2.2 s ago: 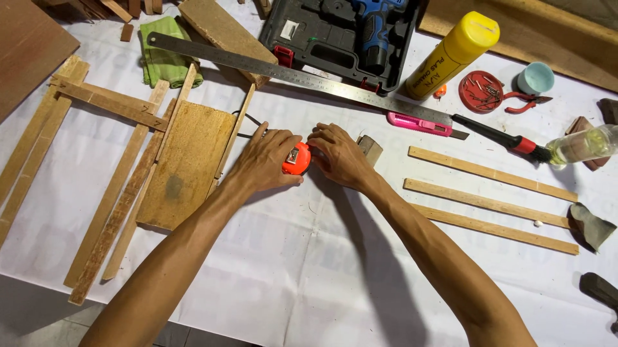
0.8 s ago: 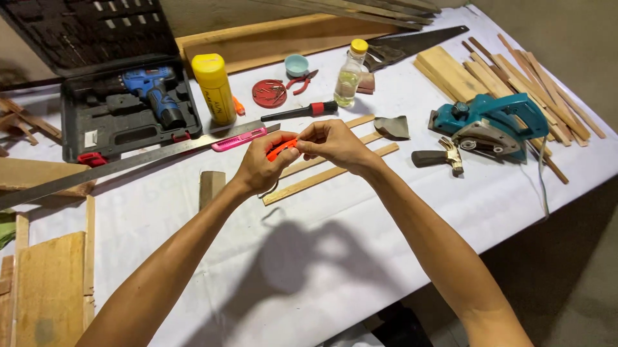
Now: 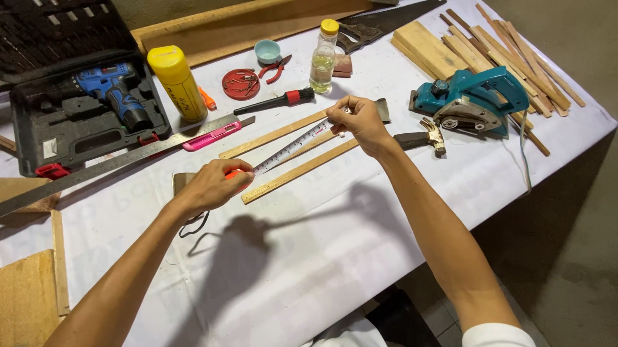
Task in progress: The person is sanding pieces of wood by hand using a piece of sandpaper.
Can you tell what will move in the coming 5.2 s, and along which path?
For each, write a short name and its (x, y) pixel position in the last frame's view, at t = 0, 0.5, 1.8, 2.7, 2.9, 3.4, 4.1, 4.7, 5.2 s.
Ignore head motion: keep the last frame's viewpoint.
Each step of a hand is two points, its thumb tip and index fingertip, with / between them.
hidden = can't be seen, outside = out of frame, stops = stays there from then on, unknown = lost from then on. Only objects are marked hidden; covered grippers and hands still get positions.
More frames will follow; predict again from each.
orange tape measure: (235, 176) (285, 152) (335, 130) (350, 97) (319, 117) (284, 121) (282, 123) (285, 126) (251, 141)
left hand: (249, 177)/(249, 176) (305, 151)/(294, 129) (349, 118)/(337, 122) (375, 84)/(359, 89) (343, 105)/(330, 110) (298, 117)/(287, 120) (296, 118)/(286, 122) (301, 121)/(284, 123) (263, 135)/(254, 137)
right hand: (330, 109)/(333, 114) (302, 147)/(302, 157) (342, 130)/(336, 132) (359, 91)/(355, 94) (359, 95)/(358, 97) (349, 95)/(349, 96) (334, 108)/(335, 101) (296, 124)/(295, 118) (308, 123)/(308, 118)

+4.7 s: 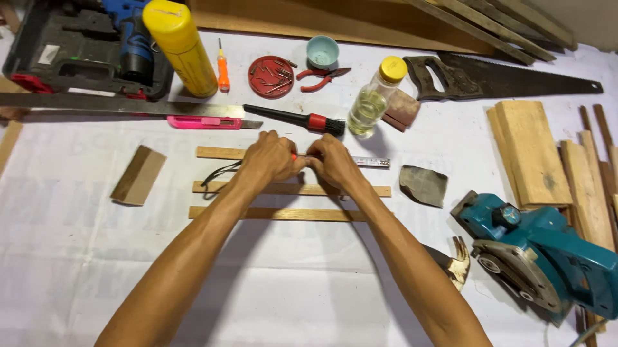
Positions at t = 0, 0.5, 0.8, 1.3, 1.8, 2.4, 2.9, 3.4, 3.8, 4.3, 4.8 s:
orange tape measure: (291, 158) (248, 156) (244, 155) (243, 156) (209, 151) (205, 151) (208, 156) (207, 150) (209, 146) (205, 147) (202, 149)
left hand: (309, 163)/(293, 153) (257, 159)/(252, 154) (252, 157)/(248, 153) (252, 160)/(243, 156) (212, 156)/(209, 151) (207, 153)/(203, 153) (209, 161)/(215, 156) (206, 159)/(208, 155) (209, 156)/(213, 150) (206, 155)/(209, 154) (205, 145)/(203, 152)
right hand: (305, 161)/(310, 153) (323, 164)/(328, 157) (315, 159)/(320, 156) (258, 161)/(264, 156) (263, 161)/(269, 158) (257, 162)/(264, 159) (263, 158)/(270, 159) stops

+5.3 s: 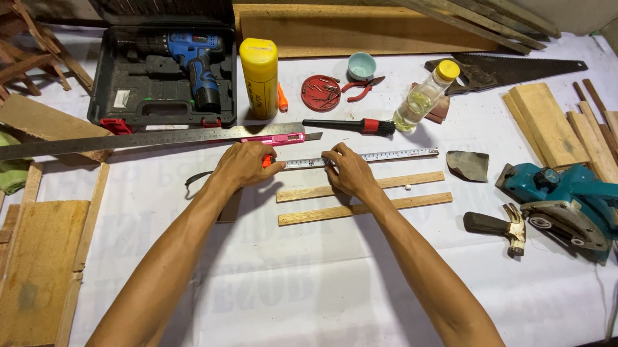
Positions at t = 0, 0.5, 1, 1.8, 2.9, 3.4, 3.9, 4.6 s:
small white piece of chalk: (408, 187) (408, 187) (410, 183) (413, 176) (430, 148) (437, 150) (422, 153) (324, 168)
curled gray sandpaper: (467, 165) (467, 165) (467, 165) (467, 165) (477, 156) (481, 160) (474, 170) (474, 170)
left hand: (284, 167)/(271, 160) (285, 163)/(276, 148) (365, 182)/(359, 177) (410, 161)/(406, 158) (419, 141)/(413, 141) (420, 143)/(414, 143) (401, 152)/(397, 148) (280, 172)/(275, 153)
right hand: (326, 167)/(324, 154) (337, 167)/(337, 150) (402, 172)/(400, 165) (417, 179)/(419, 177) (431, 152)/(433, 149) (438, 154)/(440, 153) (424, 154)/(426, 152) (325, 172)/(326, 169)

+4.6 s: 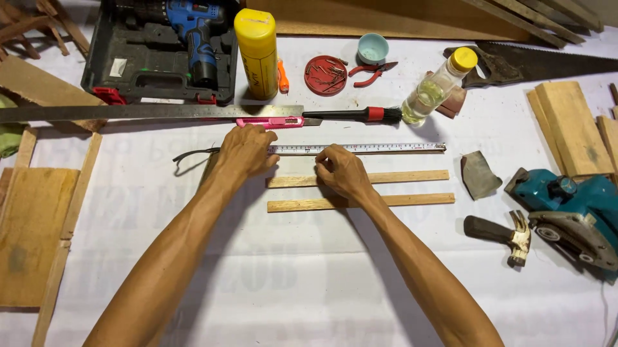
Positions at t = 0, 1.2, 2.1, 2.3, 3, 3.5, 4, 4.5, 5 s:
orange tape measure: (247, 149) (252, 147) (209, 151) (207, 151) (210, 149) (210, 150) (208, 150) (207, 149) (215, 145)
small white piece of chalk: (320, 160) hidden hidden hidden (286, 154) (286, 151) (284, 150) (284, 159) (285, 162)
left hand: (274, 159)/(271, 140) (257, 160)/(254, 143) (237, 146)/(228, 155) (237, 145)/(230, 153) (234, 145)/(231, 149) (232, 146)/(226, 151) (231, 144)/(225, 149) (229, 142)/(225, 148) (225, 151)/(229, 150)
right hand: (319, 164)/(321, 161) (265, 146)/(264, 148) (302, 174)/(318, 173) (305, 173)/(314, 172) (290, 153)/(294, 151) (291, 152)/(294, 150) (289, 151)/(291, 148) (289, 161)/(290, 160) (293, 141)/(290, 129)

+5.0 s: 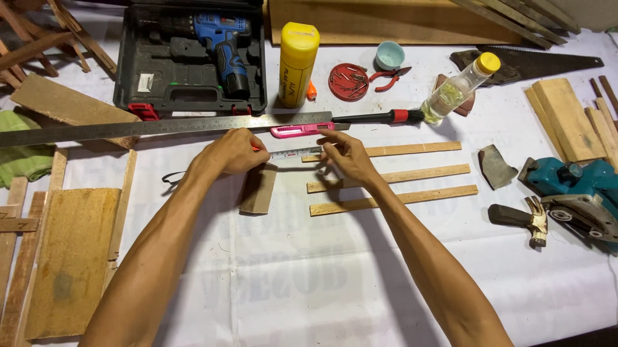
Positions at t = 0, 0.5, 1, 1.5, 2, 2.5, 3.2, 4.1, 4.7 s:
orange tape measure: (251, 151) (247, 163) (215, 185) (201, 177) stops
long steel ruler: (164, 126) (164, 126) (164, 126) (164, 126) (185, 121) (182, 126) (158, 126) (322, 177) (301, 227)
left hand: (264, 157)/(264, 155) (257, 165)/(250, 148) (226, 186)/(218, 169) (226, 157)/(218, 138) (215, 129)/(203, 109) (212, 130)/(206, 112) (210, 132)/(203, 105) (350, 168)/(329, 177) (336, 210)/(328, 191)
right hand: (328, 142)/(323, 132) (264, 172)/(258, 166) (246, 207)/(232, 179) (249, 162)/(240, 134) (232, 127)/(224, 104) (227, 127)/(224, 106) (235, 126)/(227, 104) (366, 174)/(363, 141) (336, 228)/(322, 208)

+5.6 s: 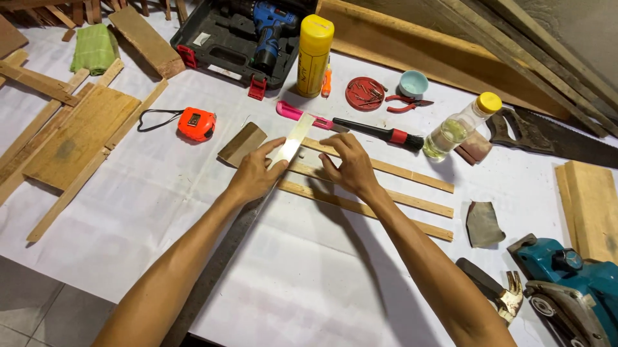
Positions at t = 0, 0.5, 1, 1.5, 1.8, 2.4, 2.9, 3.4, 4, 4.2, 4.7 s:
long steel ruler: (245, 222) (255, 219) (259, 216) (259, 217) (258, 218) (259, 219) (259, 220) (259, 223) (261, 221) (262, 217) (286, 218)
small white piece of chalk: hidden (304, 157) (299, 138) (297, 139) (298, 138) (297, 141) (297, 140) (297, 143) (298, 147) (312, 142) (394, 150)
left hand: (287, 161)/(284, 139) (280, 169)/(274, 153) (279, 173)/(273, 160) (279, 177)/(273, 165) (279, 178)/(272, 166) (278, 179)/(273, 167) (279, 178)/(272, 167) (277, 179)/(272, 169) (282, 175)/(276, 164) (286, 167)/(280, 154) (336, 161)/(332, 144)
right hand: (319, 157)/(321, 138) (295, 157)/(298, 150) (301, 139)/(303, 133) (299, 140)/(300, 137) (298, 142)/(299, 136) (299, 143)/(299, 137) (299, 142)/(298, 136) (298, 145)/(299, 138) (302, 149)/(299, 143) (311, 145)/(311, 142) (395, 150)/(395, 145)

